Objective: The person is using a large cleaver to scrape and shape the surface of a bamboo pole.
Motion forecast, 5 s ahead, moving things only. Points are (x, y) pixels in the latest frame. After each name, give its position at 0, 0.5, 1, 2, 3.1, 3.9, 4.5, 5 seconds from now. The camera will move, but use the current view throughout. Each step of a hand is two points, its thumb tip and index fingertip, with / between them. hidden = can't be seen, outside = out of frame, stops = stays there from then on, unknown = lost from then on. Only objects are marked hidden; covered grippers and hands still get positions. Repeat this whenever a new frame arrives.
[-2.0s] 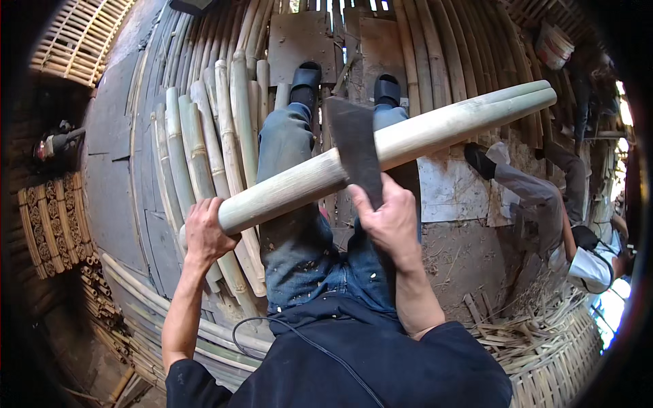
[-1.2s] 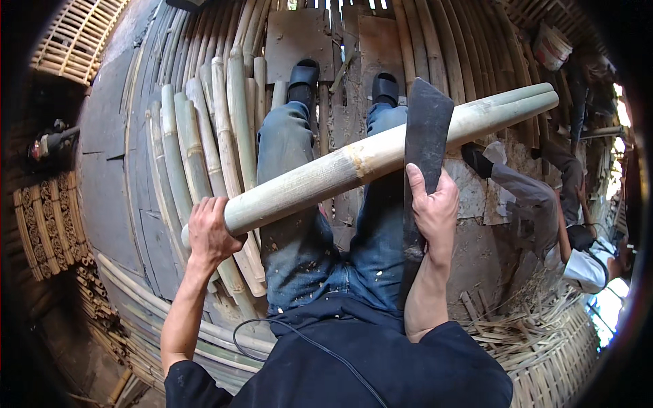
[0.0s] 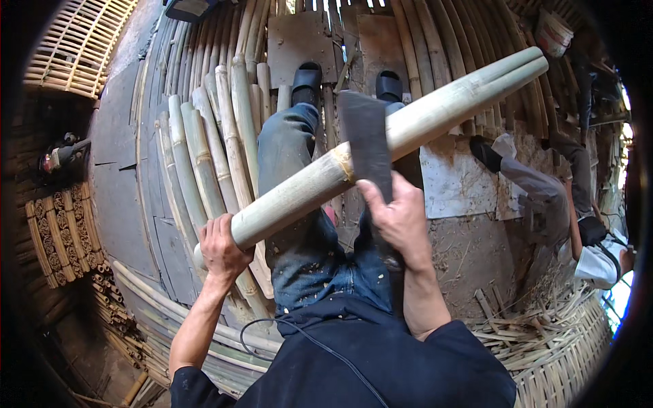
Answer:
large dark cleaver: (369, 155) (348, 159) (369, 154) (369, 166) (343, 190) (443, 155) (379, 157) (372, 162)
pale green bamboo pole: (347, 163) (358, 164) (365, 165) (349, 171) (358, 157) (283, 180) (302, 131) (232, 158)
left hand: (247, 237)/(234, 216) (253, 235)/(238, 212) (256, 238)/(241, 214) (251, 239)/(238, 217) (252, 233)/(236, 211) (186, 266)/(172, 246) (262, 255)/(247, 231) (259, 237)/(242, 237)
right hand: (362, 181)/(370, 177) (345, 194)/(362, 192) (358, 182)/(370, 179) (363, 194)/(374, 184) (340, 222)/(347, 213) (431, 173)/(425, 176) (372, 181)/(375, 178) (367, 181)/(380, 175)

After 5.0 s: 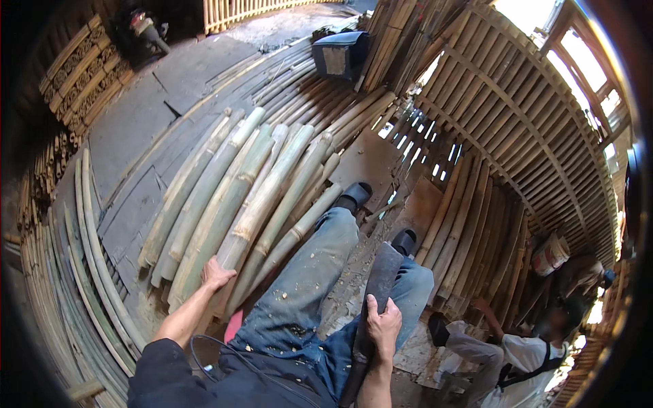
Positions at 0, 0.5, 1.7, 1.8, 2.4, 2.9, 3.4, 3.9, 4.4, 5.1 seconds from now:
large dark cleaver: (381, 286) (367, 286) (421, 257) (441, 262) (452, 263) (449, 271) (475, 326) (378, 307) (375, 276) (385, 287)
pale green bamboo pole: (261, 199) (253, 202) (257, 214) stops
grayish bamboo pole: hidden (452, 224) (452, 224) (452, 224) (452, 224) (441, 174) (413, 252) (374, 291) (384, 254) (388, 258)
left hand: (234, 272)/(217, 259) (235, 270)/(215, 254) (403, 204)/(400, 197) (406, 232)/(403, 222) (427, 268)/(422, 260) (404, 190)/(395, 180) (236, 290)/(268, 282) (249, 288)/(272, 251) (257, 274)/(269, 249) (268, 279)/(286, 248)
right hand: (372, 295)/(377, 297) (361, 293)/(368, 300) (422, 258)/(406, 266) (440, 262)/(424, 266) (454, 268)/(441, 279) (457, 266)/(439, 268) (476, 331)/(448, 335) (370, 320)/(372, 318) (374, 285)/(375, 289) (381, 303)/(386, 308)

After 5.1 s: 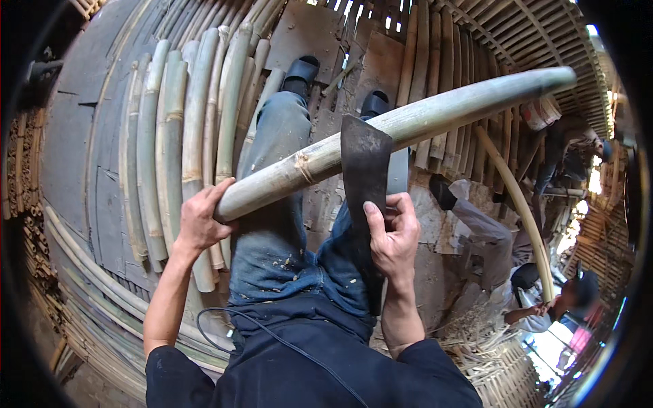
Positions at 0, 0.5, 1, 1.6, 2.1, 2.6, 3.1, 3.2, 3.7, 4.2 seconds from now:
large dark cleaver: (365, 182) (348, 182) (358, 197) (315, 207) (334, 207) (379, 215) (375, 158) (372, 157) (378, 152) (361, 155)
grayish bamboo pole: (357, 143) (320, 144) (301, 160) (265, 129) (273, 178) (274, 172) (282, 203) (277, 202) (285, 201) (282, 205)
left hand: (233, 220)/(233, 178) (221, 215)/(218, 175) (152, 238)/(141, 217) (165, 208)/(153, 180) (171, 254)/(154, 213) (223, 214)/(226, 160) (235, 241)/(260, 188) (235, 238)/(258, 185) (248, 238)/(273, 194) (256, 238)/(282, 192)
right hand: (366, 205)/(375, 208) (352, 189)/(362, 193) (363, 211)/(371, 216) (327, 223)/(339, 222) (346, 225)/(356, 228) (382, 231)/(392, 214) (377, 172)/(397, 145) (369, 173)/(391, 145) (376, 167)/(402, 138) (358, 175)/(379, 142)

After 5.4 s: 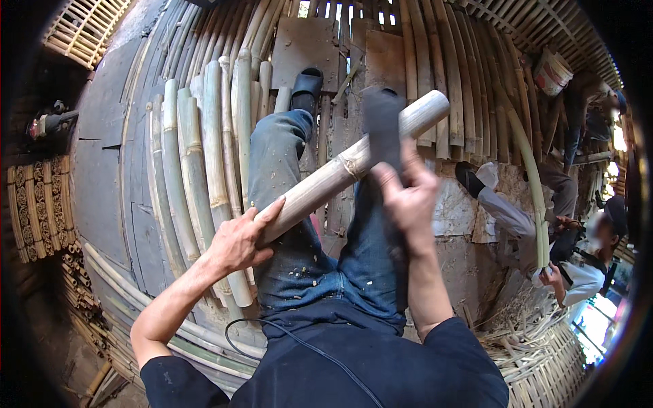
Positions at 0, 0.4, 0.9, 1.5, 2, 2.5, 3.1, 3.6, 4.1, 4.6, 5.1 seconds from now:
large dark cleaver: (386, 151) (308, 191) (367, 161) (403, 157) (369, 172) (373, 168) (340, 175) (374, 163) (410, 162) (425, 162) (386, 162)
grayish bamboo pole: (281, 216) (275, 217) (278, 214) (285, 214) (282, 212) (288, 204) stops
left hand: (266, 255)/(278, 196) (257, 250)/(274, 191) (252, 246)/(278, 190) (260, 245)/(286, 189) (267, 245)/(278, 188) (303, 215)/(313, 171) (302, 220)/(320, 169) (305, 218)/(306, 176) (303, 218)/(304, 182) (304, 220)/(309, 184) (306, 218)/(309, 184)
right hand: (376, 171)/(395, 137) (318, 210)/(325, 172) (369, 179)/(388, 142) (387, 171)/(406, 140) (363, 194)/(392, 157) (366, 186)/(396, 144) (343, 199)/(362, 152) (366, 183)/(392, 140) (394, 173)/(425, 135) (404, 171)/(433, 135) (383, 178)/(412, 137)

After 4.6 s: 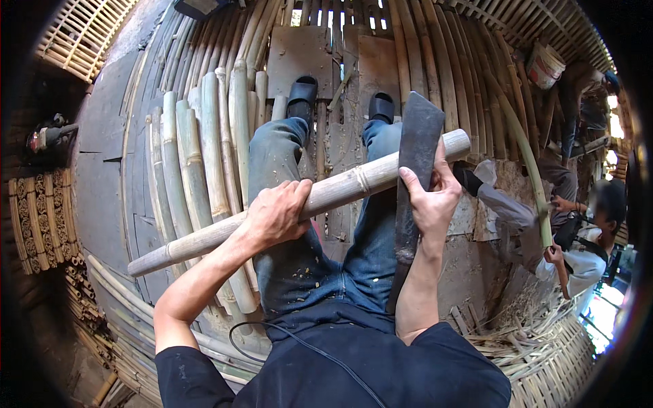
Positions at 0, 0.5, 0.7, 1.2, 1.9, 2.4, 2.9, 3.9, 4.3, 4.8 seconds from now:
large dark cleaver: (417, 161) (379, 164) (375, 169) (375, 167) (350, 173) (347, 180) (381, 171) (387, 175) (387, 186) (395, 200)
left hand: (304, 225)/(307, 189) (305, 223)/(307, 189) (298, 225)/(301, 192) (306, 224)/(303, 196) (308, 217)/(306, 198) (303, 220)/(304, 186) (302, 223)/(310, 187) (307, 221)/(311, 182) (313, 213)/(308, 179) (311, 208)/(306, 176)
right hand: (398, 171)/(424, 135) (377, 179)/(403, 138) (370, 185)/(395, 144) (366, 190)/(388, 151) (352, 194)/(372, 155) (351, 196)/(370, 157) (377, 188)/(402, 152) (380, 189)/(409, 155) (381, 232)/(405, 199) (382, 271)/(407, 244)

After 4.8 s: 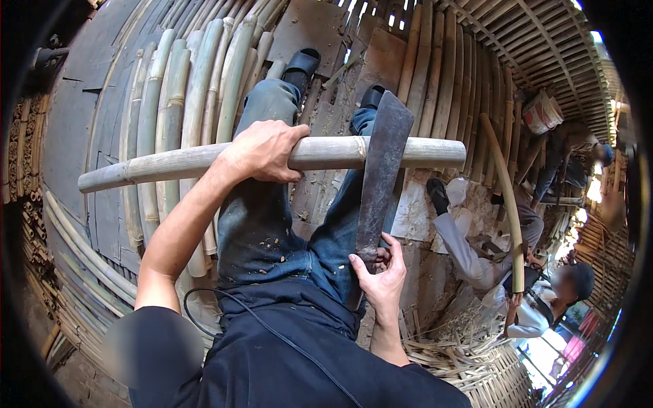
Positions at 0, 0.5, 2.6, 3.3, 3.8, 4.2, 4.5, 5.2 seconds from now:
large dark cleaver: (380, 189) (386, 201) (384, 159) (412, 160) (374, 156) (353, 149) (409, 155) (328, 150)
left hand: (294, 174)/(297, 140) (295, 172)/(298, 135) (168, 174)/(157, 168) (160, 176)/(152, 166) (159, 180)/(152, 168) (152, 181)/(147, 169) (156, 179)/(152, 165) (161, 181)/(158, 166)
right hand: (351, 256)/(380, 234) (367, 289)/(365, 279) (363, 241)/(367, 233) (374, 229)/(378, 227) (354, 236)/(356, 230) (346, 235)/(350, 233) (368, 227)/(369, 226) (330, 238)/(331, 231)

